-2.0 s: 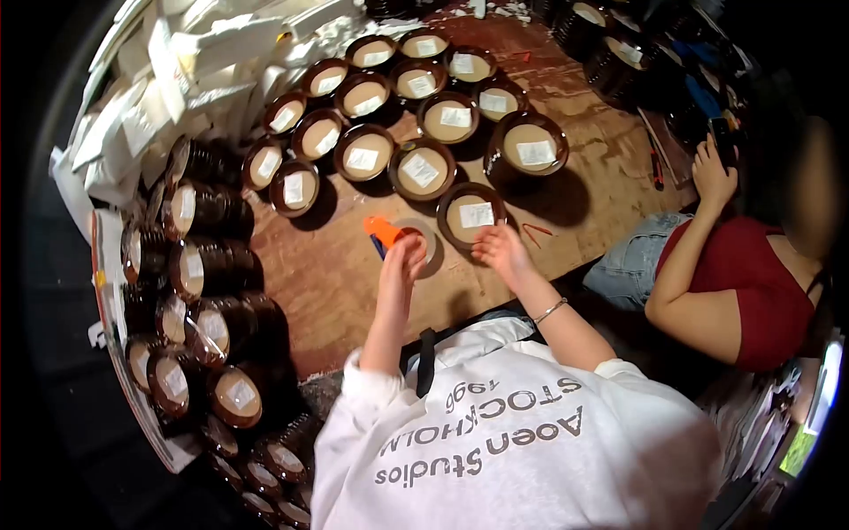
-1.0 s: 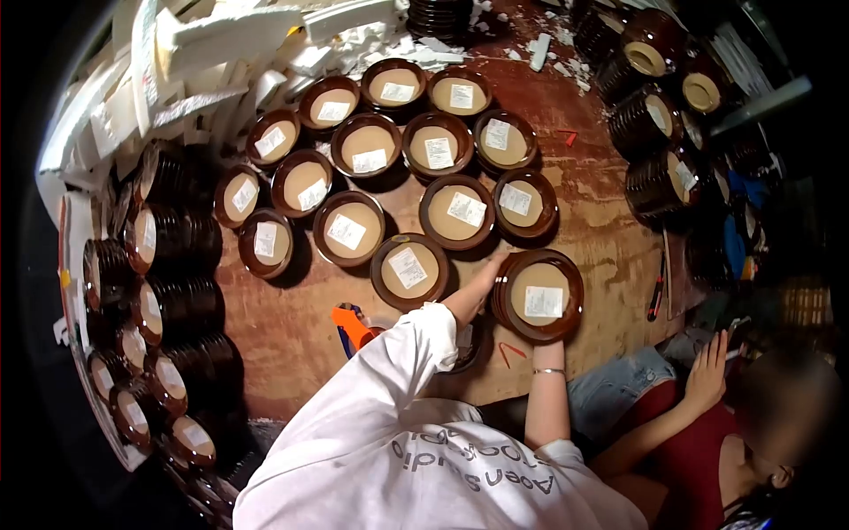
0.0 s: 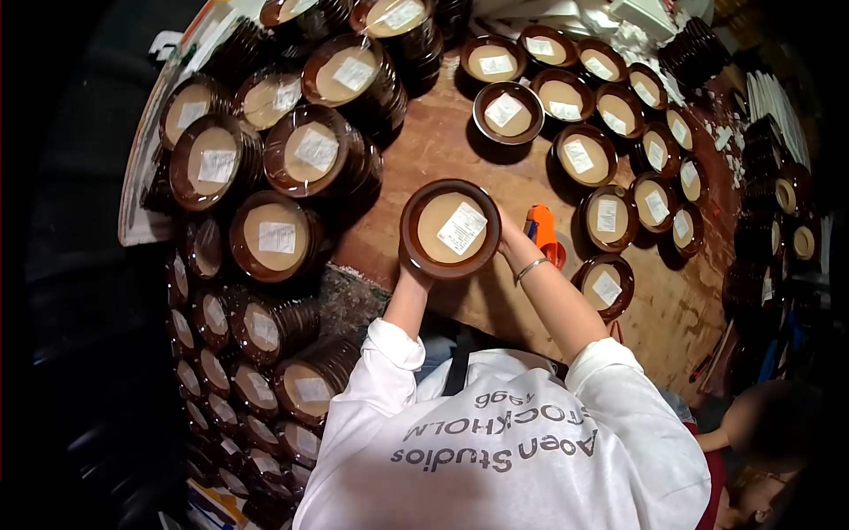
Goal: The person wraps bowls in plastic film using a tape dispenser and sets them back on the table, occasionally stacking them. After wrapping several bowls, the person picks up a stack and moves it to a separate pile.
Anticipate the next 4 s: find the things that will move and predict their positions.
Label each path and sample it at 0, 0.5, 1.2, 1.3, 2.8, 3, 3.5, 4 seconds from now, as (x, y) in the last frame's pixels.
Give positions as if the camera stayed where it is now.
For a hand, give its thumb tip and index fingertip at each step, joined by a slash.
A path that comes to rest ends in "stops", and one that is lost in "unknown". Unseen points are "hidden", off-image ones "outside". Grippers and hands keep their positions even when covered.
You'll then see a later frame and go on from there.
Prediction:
orange and blue tape dispenser: (544, 237) (544, 237) (553, 241) (576, 254) (516, 390) (560, 381) (548, 344) (521, 348)
left hand: (414, 222)/(430, 210) (416, 229)/(432, 216) (377, 269)/(359, 239) (449, 306)/(436, 259) (501, 461)/(511, 462) (532, 420)/(542, 422) (547, 358)/(547, 357) (488, 308)/(481, 307)
right hand: (479, 193)/(463, 201) (512, 231)/(516, 233) (544, 250)/(550, 242) (576, 271)/(561, 251) (506, 404)/(490, 393) (534, 410)/(533, 389) (526, 386)/(537, 342) (523, 391)/(521, 344)

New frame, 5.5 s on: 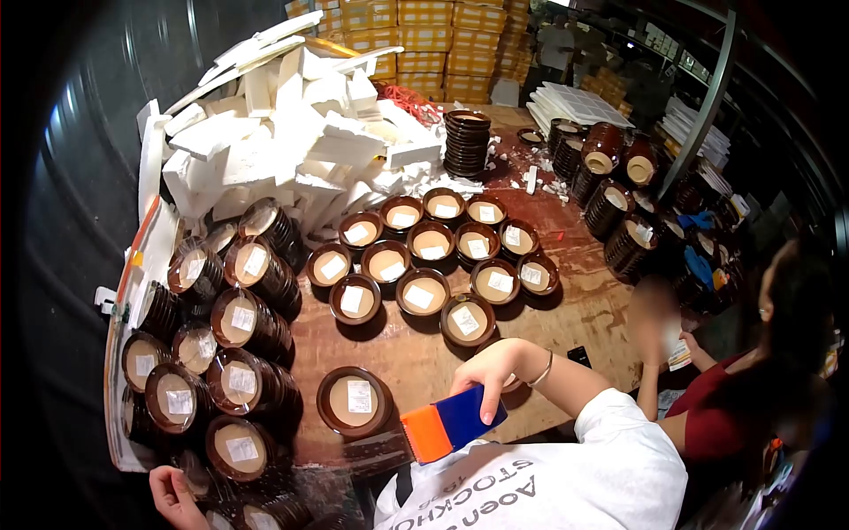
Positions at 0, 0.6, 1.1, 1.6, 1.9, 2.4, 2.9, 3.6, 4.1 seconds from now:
orange and blue tape dispenser: (451, 423) (442, 391) (458, 331) (467, 305) (460, 252) (235, 352) (251, 361) (268, 359) (314, 335)
left hand: (171, 469)/(175, 471) (184, 456)/(187, 458) (246, 438)/(247, 437) (236, 443)/(238, 442) (275, 434)/(278, 436) (316, 430)/(317, 431) (332, 423)/(334, 426) (342, 413)/(343, 419) (318, 427)/(329, 424)
right hand: (488, 425)/(469, 419) (480, 398)/(455, 391) (498, 333)/(480, 326) (495, 304)/(488, 299) (489, 249)/(466, 220) (224, 358)/(228, 315) (240, 368)/(255, 332) (262, 367)/(279, 339) (311, 342)/(328, 307)

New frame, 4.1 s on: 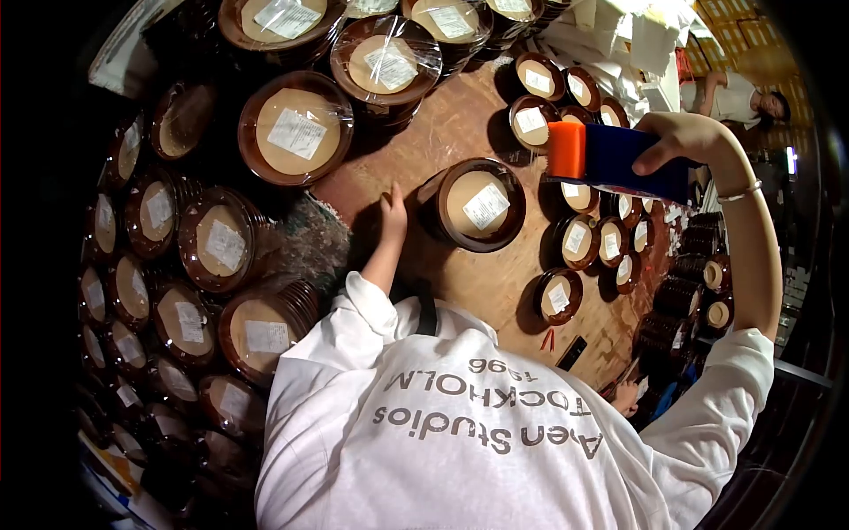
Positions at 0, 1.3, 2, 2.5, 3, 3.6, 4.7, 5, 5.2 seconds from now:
stack of brown ceramic bowls: (475, 204) (475, 204) (475, 204) (475, 204) (475, 204) (484, 188) (480, 205) (485, 215) (485, 215)
orange and blue tape dispenser: (616, 159) (555, 329) (490, 264) (529, 307) (545, 327) (552, 300) (553, 194) (543, 169) (544, 170)
left hand: (392, 185)/(399, 190) (469, 245)/(490, 231) (479, 273)/(503, 256) (446, 238)/(466, 226) (480, 258)/(498, 241) (495, 248)/(505, 228) (435, 192)/(456, 195) (413, 211)/(440, 217) (423, 199)/(451, 205)
right hand: (640, 177)/(641, 158) (560, 333)/(552, 334) (479, 252)/(477, 258) (533, 302)/(520, 308) (550, 328)/(536, 329) (561, 303)/(544, 300) (527, 210)/(535, 201) (525, 191)/(534, 182) (529, 192)/(538, 185)

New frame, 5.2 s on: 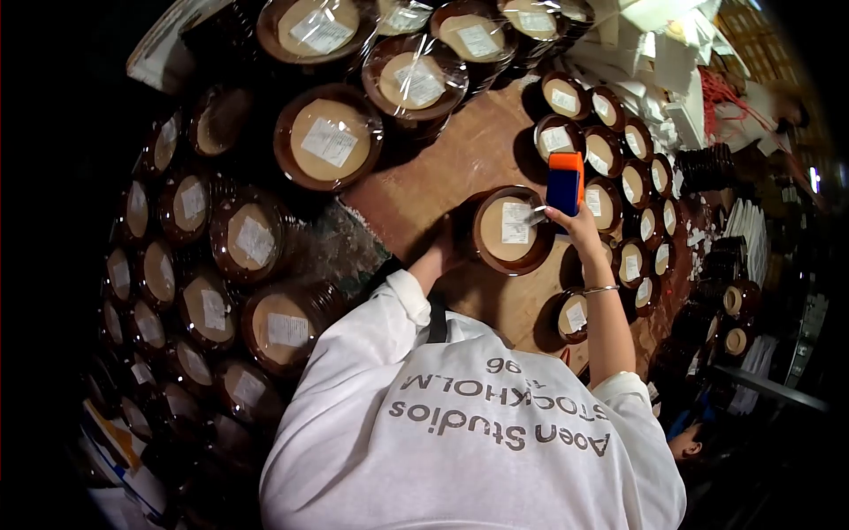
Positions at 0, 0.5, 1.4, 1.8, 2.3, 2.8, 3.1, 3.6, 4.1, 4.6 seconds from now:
orange and blue tape dispenser: (564, 188) (608, 301) (664, 393) (724, 322) (629, 185) (640, 213) (645, 232) (637, 268) (600, 306) (573, 303)
left hand: (448, 211)/(475, 219) (640, 303)/(647, 248) (121, 189)/(135, 156) (429, 169)/(432, 180) (442, 193)/(438, 196) (460, 205)/(451, 205) (453, 193)/(447, 192) (454, 204)/(445, 214) (486, 212)/(470, 184) (492, 273)/(509, 258)
right hand: (548, 209)/(558, 203) (585, 332)/(602, 298) (678, 427)/(668, 396) (741, 350)/(735, 305) (666, 197)/(652, 195) (676, 219)/(661, 217) (675, 239)/(661, 233) (659, 276)/(655, 260) (618, 310)/(607, 311) (586, 308)/(575, 304)

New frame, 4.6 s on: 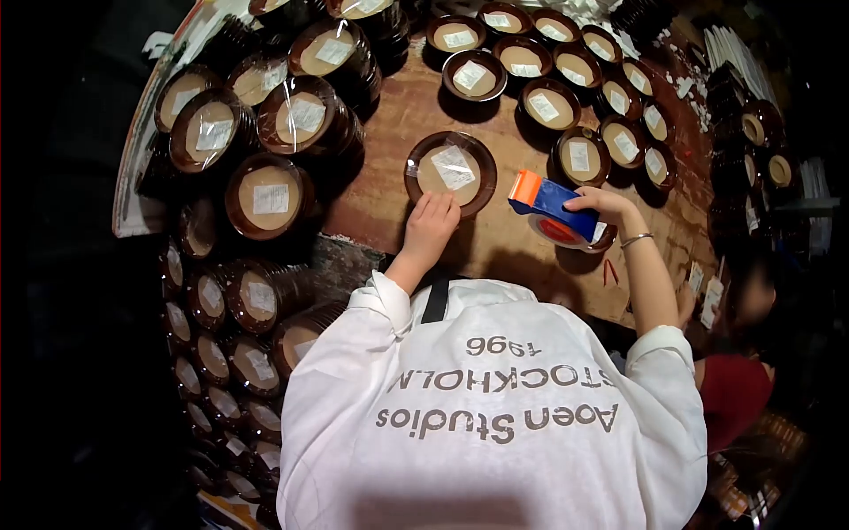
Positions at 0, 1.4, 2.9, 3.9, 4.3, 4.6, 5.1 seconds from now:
stack of brown ceramic bowls: (450, 174) (432, 139) (411, 146) (430, 157) (426, 145) (424, 144) (437, 153)
orange and blue tape dispenser: (554, 211) (513, 215) (482, 189) (491, 181) (493, 195) (501, 206) (517, 177)
left hand: (454, 224)/(455, 202) (427, 137)/(408, 128) (389, 130)/(363, 127) (395, 163)/(437, 140) (405, 156)/(428, 115) (411, 145)/(412, 111) (424, 140)/(432, 154)
right hand: (567, 208)/(560, 211) (530, 203)/(516, 213) (504, 174)/(492, 178) (515, 168)/(501, 173) (514, 182)/(502, 188) (525, 191)/(507, 196) (534, 162)/(509, 182)

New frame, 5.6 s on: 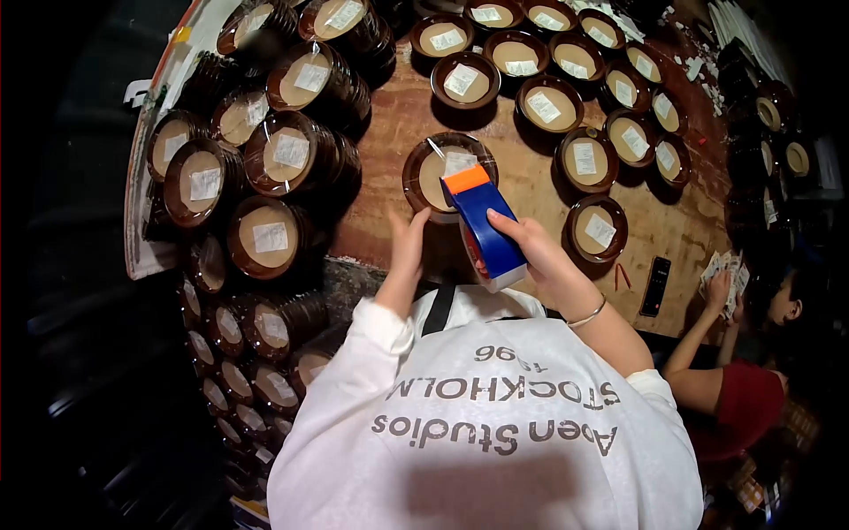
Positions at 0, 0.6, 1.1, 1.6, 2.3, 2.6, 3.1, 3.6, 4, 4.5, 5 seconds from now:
stack of brown ceramic bowls: (446, 172) (453, 171) (457, 177) (456, 175) (455, 177) (455, 177) (455, 177) (459, 177) (462, 178) (464, 180) (447, 182)
orange and blue tape dispenser: (483, 225) (500, 243) (527, 271) (551, 312) (510, 266) (537, 221) (523, 210) (525, 223) stops
left hand: (424, 206)/(401, 198) (444, 221)/(439, 155) (456, 225)/(459, 169) (458, 224)/(464, 171) (481, 255)/(501, 234) (463, 243)/(475, 227) (488, 242)/(501, 227) (455, 272)/(445, 264) (457, 137)/(440, 131) (411, 163)/(434, 166) unknown
right hand: (493, 213)/(484, 238) (507, 245)/(503, 267) (531, 275)/(531, 290) (561, 318)/(554, 331) (505, 258)/(510, 260) (519, 227)/(534, 229) (508, 206)/(517, 205) (503, 192)/(487, 187) (497, 181)/(483, 185) (500, 153)/(476, 160) (480, 164)/(457, 168)

